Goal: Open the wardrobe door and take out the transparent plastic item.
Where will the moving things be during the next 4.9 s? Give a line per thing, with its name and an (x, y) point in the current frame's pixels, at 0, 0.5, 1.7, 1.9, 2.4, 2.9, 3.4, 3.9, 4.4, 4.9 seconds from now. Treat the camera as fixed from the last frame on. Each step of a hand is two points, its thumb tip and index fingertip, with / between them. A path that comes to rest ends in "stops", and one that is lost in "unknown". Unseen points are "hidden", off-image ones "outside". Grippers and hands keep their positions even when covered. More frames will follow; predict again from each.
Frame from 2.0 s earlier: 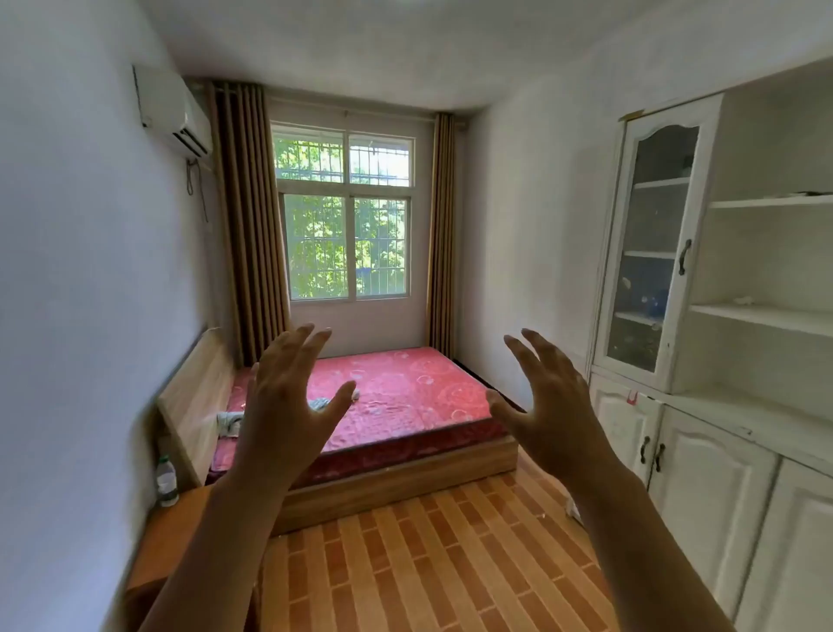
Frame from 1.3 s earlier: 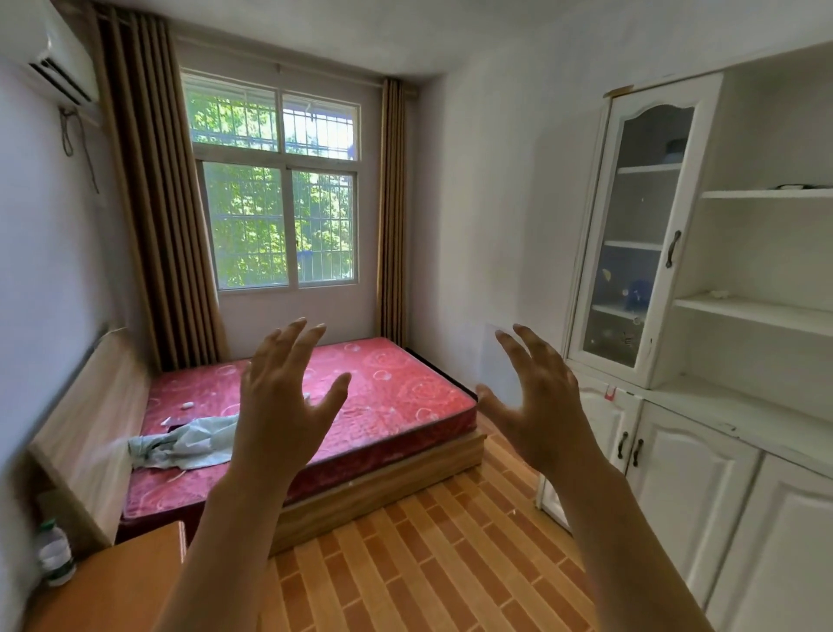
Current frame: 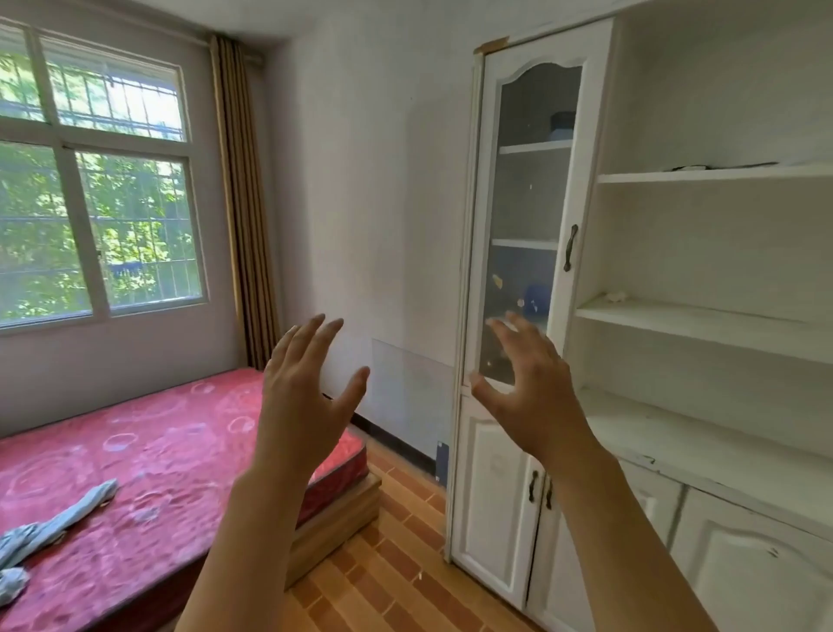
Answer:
left hand: (366, 371)/(340, 322) (403, 310)/(393, 277) (546, 295)/(537, 270) (563, 290)/(550, 270) (574, 278)/(560, 255) (572, 255)/(564, 232) (577, 259)/(572, 233) (573, 255)/(572, 234) (570, 258)/(571, 234) (567, 258)/(565, 234)
right hand: (468, 369)/(490, 319) (467, 316)/(492, 283) (591, 297)/(606, 275) (599, 298)/(612, 277) (599, 289)/(611, 267) (584, 264)/(596, 241) (580, 264)/(589, 238) (584, 263)/(587, 241) (582, 264)/(585, 243) (573, 263)/(577, 241)

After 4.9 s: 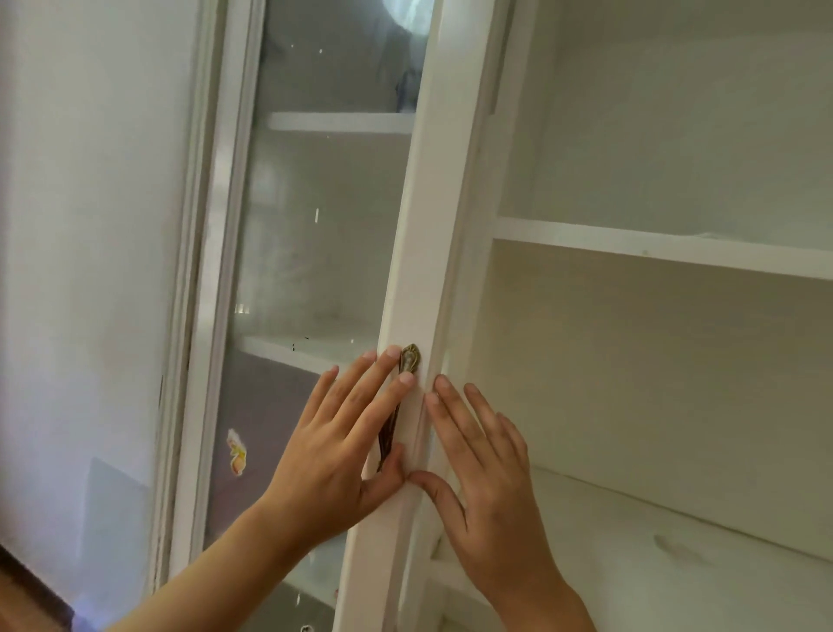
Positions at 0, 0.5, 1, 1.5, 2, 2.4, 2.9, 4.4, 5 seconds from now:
white glass-paneled wardrobe door: (312, 293) (285, 293) (249, 291) (197, 274) (136, 277) (113, 257) (116, 252) (18, 556) (18, 556)
left hand: (407, 440)/(404, 367) (344, 470)/(340, 381) (233, 488)/(237, 385) (15, 506)/(17, 382) outside outside outside outside outside
right hand: (422, 463)/(437, 393) (353, 507)/(382, 412) (245, 545)/(278, 430) outside/(40, 445) outside outside outside outside/(94, 554) outside/(262, 623)

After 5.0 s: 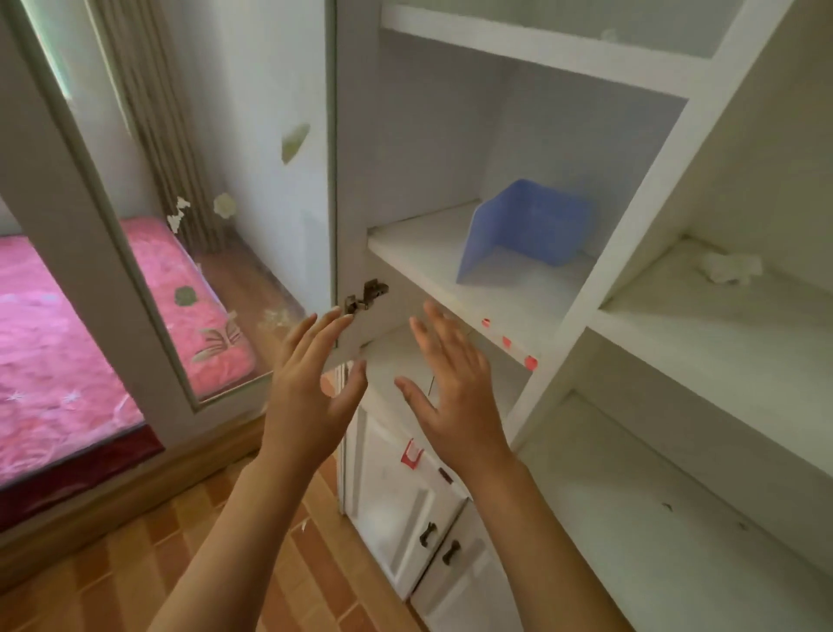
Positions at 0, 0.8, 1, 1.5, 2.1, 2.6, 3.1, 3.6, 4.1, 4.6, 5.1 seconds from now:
transparent L-shaped plastic piece: (436, 378) (436, 378) (436, 378) (453, 350) (418, 343) (409, 340) (409, 345) (393, 358) (380, 372) (297, 441) outside
left hand: (363, 363)/(348, 316) (427, 377)/(425, 347) (434, 377)/(436, 349) (426, 381)/(438, 356) (377, 384)/(386, 360) (377, 374)/(383, 349) (369, 372)/(379, 348) (342, 384)/(352, 360) (324, 407)/(334, 379) (227, 508)/(232, 472) outside
right hand: (400, 373)/(418, 315) (424, 395)/(444, 356) (432, 403)/(447, 357) (430, 405)/(442, 353) (375, 413)/(386, 360) (396, 394)/(404, 353) (419, 385)/(425, 349) (421, 393)/(427, 358) (425, 405)/(415, 371) (368, 445)/(349, 419) (137, 549)/(98, 518)

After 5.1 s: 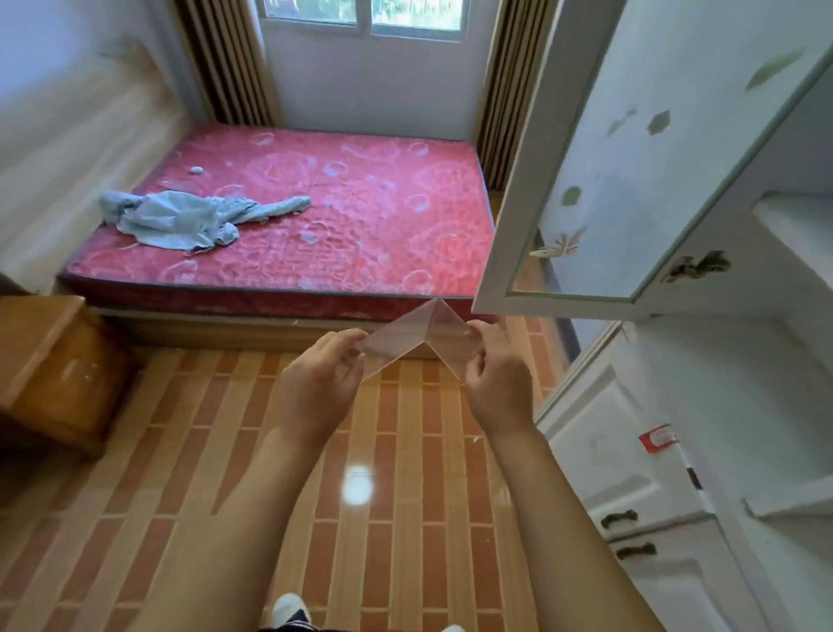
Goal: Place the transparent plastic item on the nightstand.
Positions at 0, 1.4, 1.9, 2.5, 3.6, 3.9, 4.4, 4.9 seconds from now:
transparent L-shaped plastic piece: (423, 327) outside outside outside outside outside outside outside
left hand: (357, 358)/(359, 334) outside outside outside outside outside outside outside
right hand: (480, 354)/(470, 322) outside outside outside outside outside outside outside

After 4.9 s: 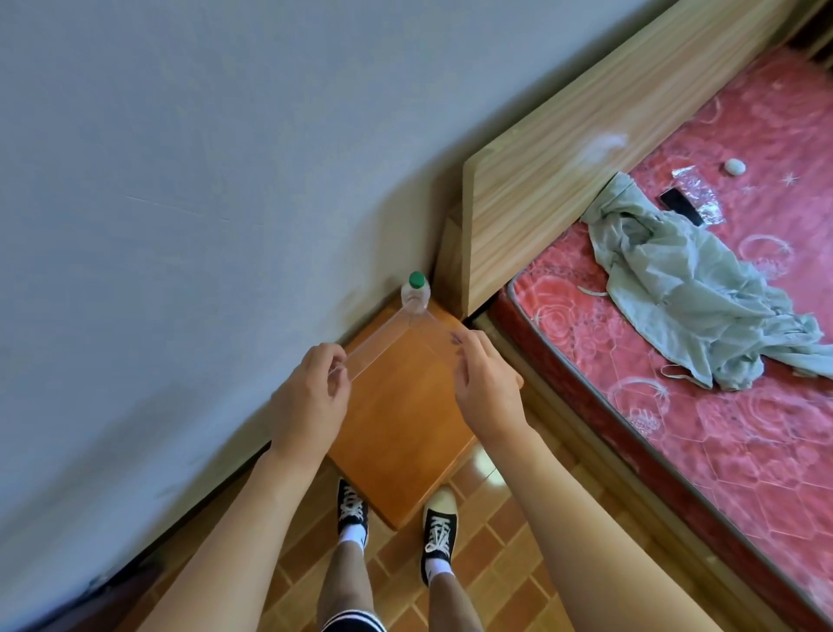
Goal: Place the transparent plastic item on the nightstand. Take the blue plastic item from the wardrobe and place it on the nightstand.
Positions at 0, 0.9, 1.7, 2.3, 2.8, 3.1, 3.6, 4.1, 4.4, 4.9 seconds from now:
transparent L-shaped plastic piece: (404, 324) (381, 311) (385, 307) (384, 304) (385, 317) (385, 317) (385, 317) (385, 317) (385, 317) hidden
left hand: (345, 373)/(341, 365) (341, 346)/(341, 340) (344, 339)/(345, 334) (346, 336)/(346, 329) (354, 346)/(348, 329) (382, 356)/(376, 336) (461, 387)/(456, 358) (624, 412)/(630, 369) (794, 472)/outside unknown
right hand: (462, 362)/(453, 336) (422, 342)/(417, 330) (421, 332)/(417, 321) (421, 327)/(418, 315) (427, 341)/(428, 323) (445, 358)/(450, 337) (526, 396)/(542, 362) (741, 462)/(794, 424) outside unknown

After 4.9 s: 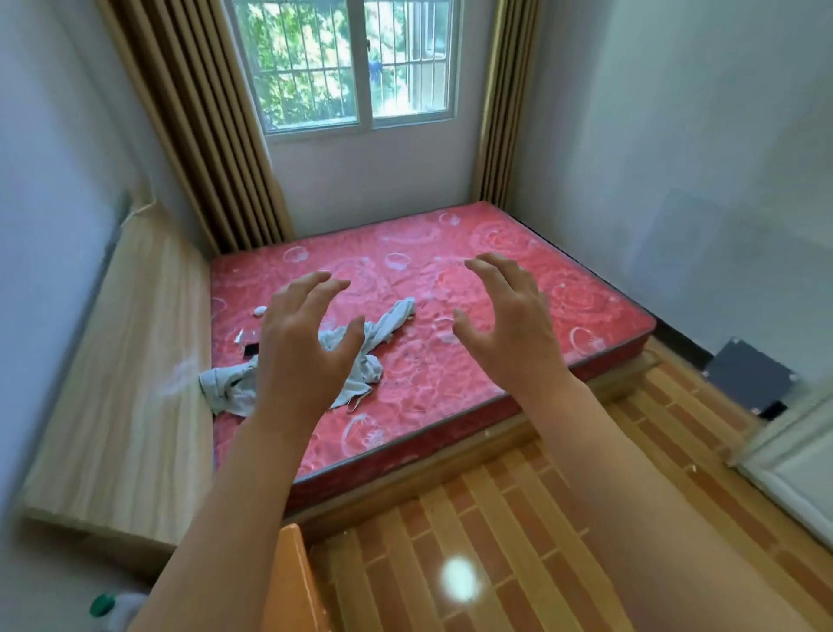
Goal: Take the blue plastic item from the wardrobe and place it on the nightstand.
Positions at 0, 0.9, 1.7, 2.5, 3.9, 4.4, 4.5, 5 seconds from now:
left hand: (357, 320)/(344, 285) outside outside outside outside outside outside outside
right hand: (456, 311)/(467, 263) outside outside outside outside outside outside outside

